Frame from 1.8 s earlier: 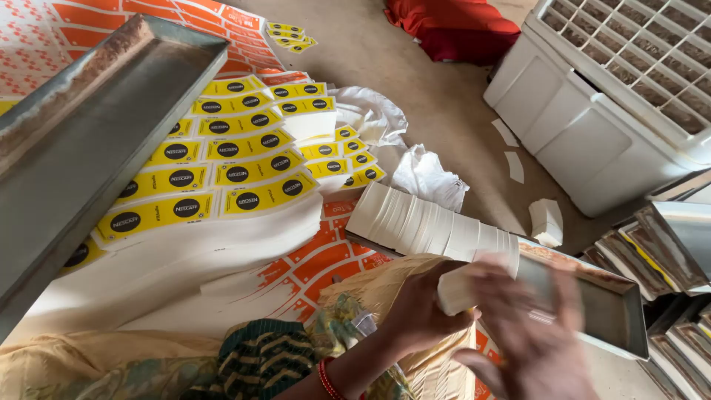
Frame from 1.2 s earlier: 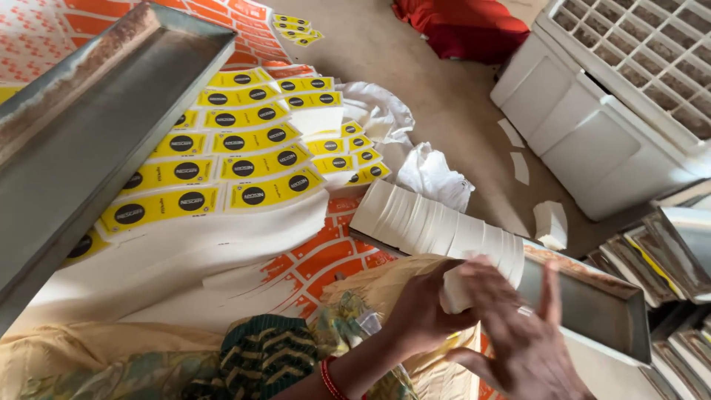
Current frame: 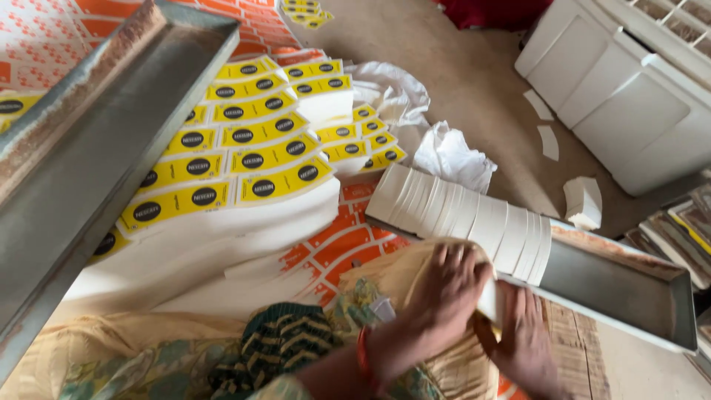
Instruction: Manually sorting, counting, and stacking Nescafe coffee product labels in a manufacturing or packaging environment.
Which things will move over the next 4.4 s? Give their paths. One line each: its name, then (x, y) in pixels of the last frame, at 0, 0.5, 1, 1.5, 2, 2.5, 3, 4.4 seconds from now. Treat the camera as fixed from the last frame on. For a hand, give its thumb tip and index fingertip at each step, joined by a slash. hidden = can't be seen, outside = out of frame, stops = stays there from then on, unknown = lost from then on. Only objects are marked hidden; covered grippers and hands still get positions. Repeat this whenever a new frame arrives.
stack of Nescafe labels: (489, 300) (518, 282) (481, 269) (467, 268) (499, 300) (483, 306) (484, 299) (545, 253)
left hand: (463, 302)/(481, 262) (484, 294)/(485, 262) (492, 311)/(468, 251) (477, 289)/(461, 256) (462, 297)/(477, 268) (468, 303)/(473, 271) (468, 300)/(474, 265) (301, 301)/(298, 283)
right hand: (478, 316)/(500, 278) (532, 309)/(541, 259) (445, 314)/(493, 243) (473, 298)/(498, 240) (493, 325)/(519, 274) (478, 321)/(503, 281) (475, 315)/(499, 274) (527, 236)/(553, 219)

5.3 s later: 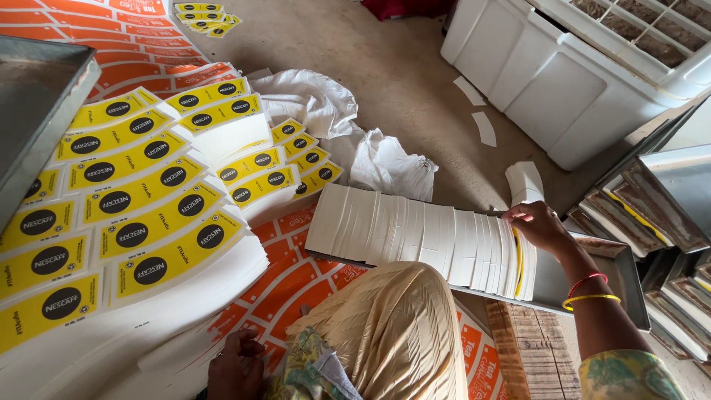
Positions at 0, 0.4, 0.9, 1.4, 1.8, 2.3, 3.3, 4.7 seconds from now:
stack of Nescafe labels: (520, 261) (526, 263) (505, 255) (514, 259) (516, 261) (503, 261) hidden hidden
stack of Nescafe labels: (256, 177) (256, 177) (256, 177) (256, 177) (256, 177) (256, 177) (256, 177) (273, 160)
left hand: (256, 357)/(251, 334) (256, 355)/(251, 334) (258, 354)/(253, 332) (258, 352)/(253, 330) (259, 352)/(254, 330) (261, 351)/(256, 333) (215, 112)/(217, 92) (256, 104)/(246, 88)
right hand: (508, 221)/(505, 218) (548, 220)/(552, 215) (511, 244)/(526, 247) (518, 220)/(514, 216) (511, 224)/(507, 219) (487, 232)/(498, 214) (291, 168)/(312, 152) (272, 152)/(275, 149)

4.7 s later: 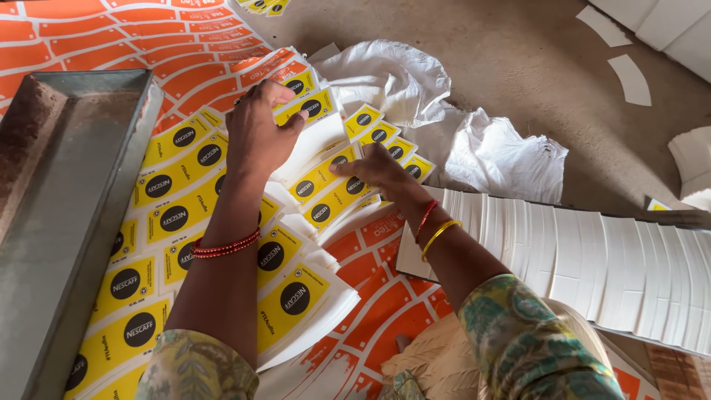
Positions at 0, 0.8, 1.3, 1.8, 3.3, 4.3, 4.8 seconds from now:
stack of Nescafe labels: (332, 187) (317, 189) (442, 149) (270, 244) (206, 333) (213, 300) (234, 317)
left hand: (304, 114)/(289, 96) (276, 97)/(271, 90) (290, 104)/(280, 93) (89, 263)/(153, 203) (91, 371)/(133, 350) (202, 352)/(173, 292) outside/(121, 332)
right hand: (331, 170)/(334, 160) (315, 180)/(333, 177) (464, 123)/(466, 125) (315, 221)/(317, 190) (264, 311)/(259, 281) (251, 311)/(251, 255) (251, 328)/(236, 281)

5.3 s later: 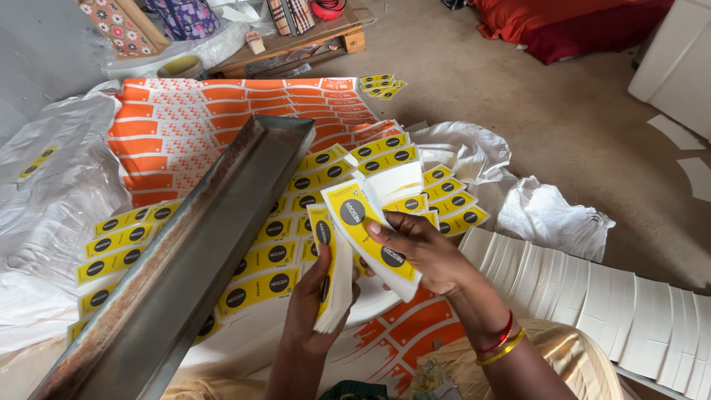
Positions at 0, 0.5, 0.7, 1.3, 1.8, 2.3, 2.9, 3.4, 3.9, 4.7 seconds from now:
stack of Nescafe labels: (361, 242) (466, 214) (401, 220) (332, 263) (339, 247) (334, 244) (326, 242) (324, 242) (326, 243) (332, 256)
left hand: (316, 255)/(345, 251) (274, 277)/(282, 273) (288, 261)/(297, 263) (339, 266)/(339, 254) (322, 269)/(324, 235) (321, 271)/(315, 237) (329, 269)/(313, 243) (328, 271)/(312, 244) (329, 275)/(313, 245) (317, 271)/(308, 241)
right hand: (376, 227)/(362, 227) (477, 208)/(463, 212) (428, 227)/(430, 199) (381, 233)/(380, 221) (354, 263)/(343, 229) (358, 259)/(345, 221) (377, 258)/(412, 199) (362, 268)/(388, 203) (380, 269)/(408, 208) (351, 275)/(334, 210)

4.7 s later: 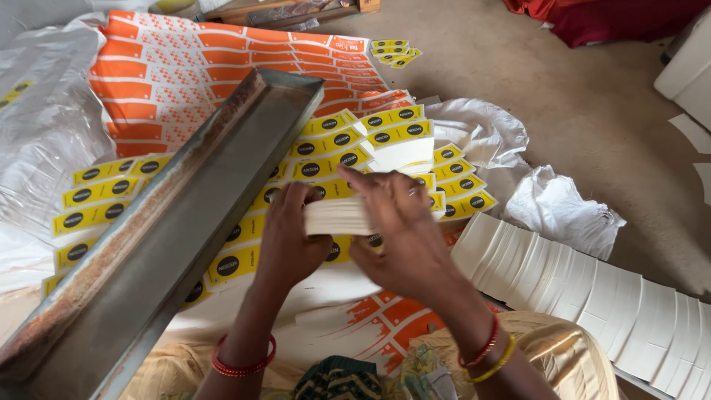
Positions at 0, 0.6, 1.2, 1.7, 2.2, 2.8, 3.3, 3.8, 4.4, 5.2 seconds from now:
stack of Nescafe labels: (339, 218) (357, 203) (358, 217) (355, 219) (336, 322) outside outside outside outside outside
left hand: (320, 231)/(314, 199) (337, 225)/(336, 186) (339, 241)/(338, 201) (340, 243)/(335, 205) (297, 353)/(286, 322) outside outside outside outside outside
right hand: (359, 239)/(347, 168) (378, 221)/(370, 187) (378, 239)/(373, 201) (375, 239)/(366, 203) (366, 344)/(344, 291) outside outside outside outside outside

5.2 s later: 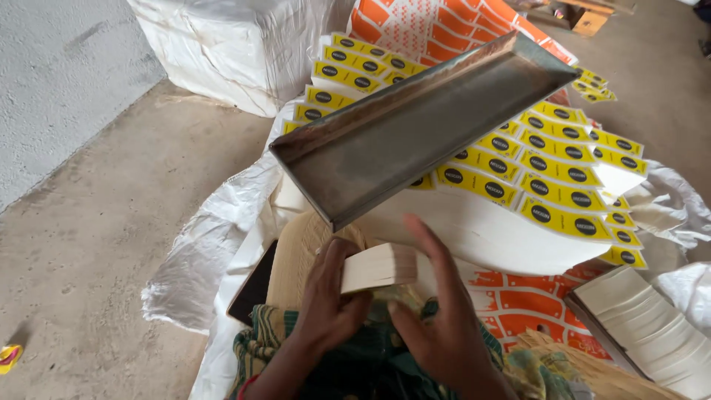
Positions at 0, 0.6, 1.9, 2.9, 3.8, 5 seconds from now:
stack of Nescafe labels: (378, 269) (366, 274) (364, 274) (334, 290) (592, 382) hidden
left hand: (363, 288)/(356, 261) (364, 289)/(354, 260) (361, 295)/(352, 262) (304, 325)/(291, 264) (557, 382)/(616, 347) outside
right hand: (399, 303)/(412, 229) (388, 310)/(416, 244) (386, 304)/(408, 240) (368, 298)/(358, 272) outside/(617, 368) outside

